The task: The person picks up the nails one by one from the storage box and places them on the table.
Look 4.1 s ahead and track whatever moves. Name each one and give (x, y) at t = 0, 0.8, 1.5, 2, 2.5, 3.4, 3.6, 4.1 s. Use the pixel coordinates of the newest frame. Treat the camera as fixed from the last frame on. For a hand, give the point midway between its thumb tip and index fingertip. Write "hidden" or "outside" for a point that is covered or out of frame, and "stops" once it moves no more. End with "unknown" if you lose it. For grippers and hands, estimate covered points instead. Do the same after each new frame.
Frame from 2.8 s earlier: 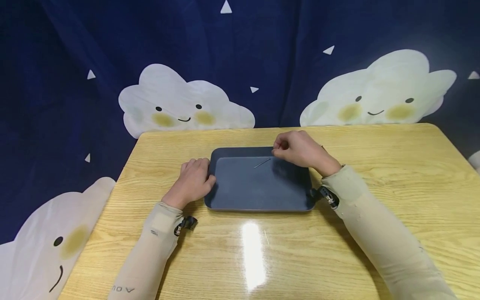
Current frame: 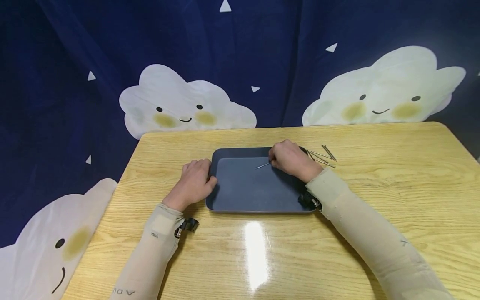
thin metal nail: (265, 165) (265, 165) (265, 168) (264, 168) (268, 163) (284, 155) (287, 154) (299, 154)
right hand: (274, 162) (277, 167) (274, 173) (275, 171) (279, 166) (298, 160) (301, 160) (311, 161)

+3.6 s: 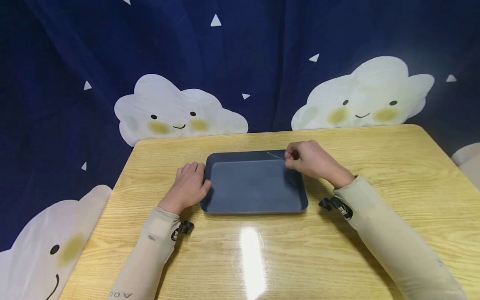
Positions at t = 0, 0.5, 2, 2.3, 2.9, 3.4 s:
thin metal nail: (277, 156) (287, 155) (305, 156) (306, 156) (309, 159) (310, 160)
right hand: (290, 161) (299, 162) (315, 166) (316, 167) (320, 170) (321, 170)

